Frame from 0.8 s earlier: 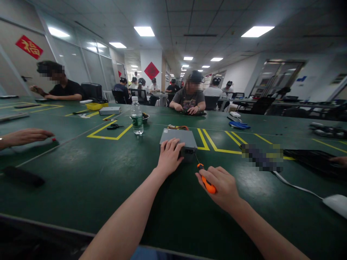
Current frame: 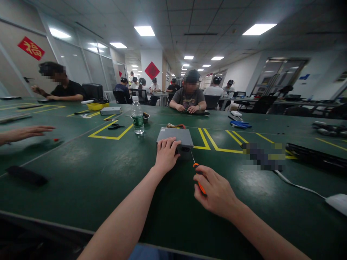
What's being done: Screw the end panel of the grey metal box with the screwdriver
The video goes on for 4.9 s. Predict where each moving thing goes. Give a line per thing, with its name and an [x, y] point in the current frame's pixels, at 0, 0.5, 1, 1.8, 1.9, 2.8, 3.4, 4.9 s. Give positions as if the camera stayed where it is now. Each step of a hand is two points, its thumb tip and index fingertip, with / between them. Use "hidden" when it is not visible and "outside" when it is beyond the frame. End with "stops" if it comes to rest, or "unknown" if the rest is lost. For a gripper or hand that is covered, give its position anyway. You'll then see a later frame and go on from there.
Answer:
orange and black screwdriver: [199, 176] [198, 172] stops
left hand: [178, 154]/[181, 143] [178, 155]/[181, 143] [178, 154]/[181, 143] [178, 154]/[181, 143] [178, 154]/[181, 143] [178, 154]/[181, 143] [178, 154]/[181, 143] [173, 147]/[179, 143]
right hand: [195, 183]/[195, 179] [199, 183]/[194, 177] [201, 178]/[196, 173] [201, 180]/[198, 175] [201, 178]/[198, 176] [201, 180]/[195, 176] [200, 177]/[196, 174] [197, 181]/[196, 178]

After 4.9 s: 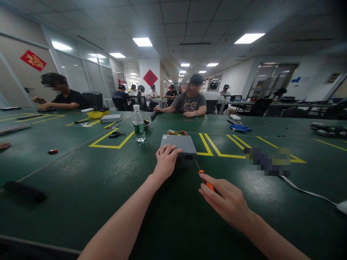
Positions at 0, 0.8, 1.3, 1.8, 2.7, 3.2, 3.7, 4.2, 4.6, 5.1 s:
orange and black screwdriver: [205, 179] [207, 182] [197, 182] [191, 184] [184, 184] [187, 183] [189, 182] [188, 182] [189, 182] [185, 185]
left hand: [176, 155]/[182, 150] [178, 159]/[181, 151] [181, 158]/[181, 151] stops
right hand: [203, 191]/[202, 188] [206, 191]/[204, 187] [198, 190]/[195, 185] [187, 201]/[186, 196] [185, 204]/[180, 191] [188, 201]/[183, 190] [190, 201]/[186, 189] [189, 201]/[186, 189] [191, 202]/[183, 189] [186, 207]/[178, 192]

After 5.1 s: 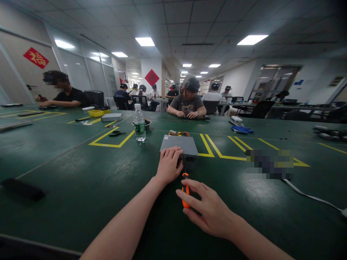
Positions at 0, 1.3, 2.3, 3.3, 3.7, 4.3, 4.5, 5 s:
orange and black screwdriver: [185, 186] [186, 187] [190, 187] [195, 186] [194, 185] [199, 179] stops
right hand: [186, 209]/[179, 193] [184, 208]/[183, 195] [189, 200]/[184, 190] [194, 197]/[187, 189] [192, 195]/[187, 188] [200, 188]/[195, 180] stops

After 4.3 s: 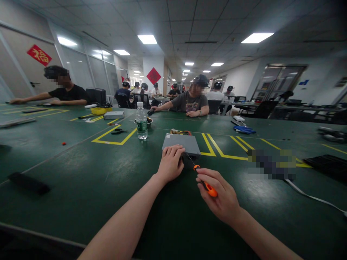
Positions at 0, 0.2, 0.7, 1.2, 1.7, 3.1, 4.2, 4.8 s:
orange and black screwdriver: [202, 177] [202, 180] [201, 178] [189, 185] stops
right hand: [202, 186]/[197, 178] [201, 189]/[196, 182] [201, 187]/[196, 180] [187, 204]/[182, 190] [190, 202]/[186, 190] [187, 206]/[185, 193] stops

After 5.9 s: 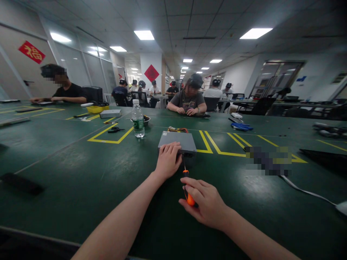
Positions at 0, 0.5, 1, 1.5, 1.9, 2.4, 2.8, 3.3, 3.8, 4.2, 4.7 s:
orange and black screwdriver: [188, 183] [186, 183] [188, 183] [202, 182] [207, 178] [205, 179] [207, 185] [209, 183] [207, 182] [202, 183] [201, 184]
right hand: [183, 202]/[184, 191] [182, 202]/[184, 190] [188, 186]/[183, 179] [199, 185]/[196, 180] [203, 180]/[201, 175] [202, 182]/[199, 176] [204, 187]/[199, 181] [206, 186]/[201, 180] [206, 188]/[200, 180] [200, 200]/[196, 186] [196, 207]/[196, 188]

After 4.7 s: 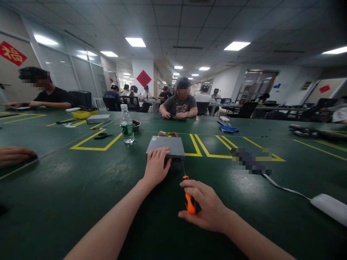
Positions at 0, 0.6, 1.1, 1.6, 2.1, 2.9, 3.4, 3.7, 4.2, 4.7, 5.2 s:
orange and black screwdriver: [188, 189] [184, 191] [183, 190] [188, 189] [185, 189] [191, 189] [191, 189] [185, 189] [188, 189] [189, 192] [195, 189]
right hand: [183, 214]/[182, 194] [183, 217]/[177, 197] [182, 217]/[177, 198] [189, 212]/[183, 195] [185, 217]/[179, 196] [190, 207]/[189, 197] [187, 211]/[187, 197] [186, 211]/[181, 196] [190, 205]/[183, 196] [186, 203]/[183, 197] [191, 191]/[190, 188]

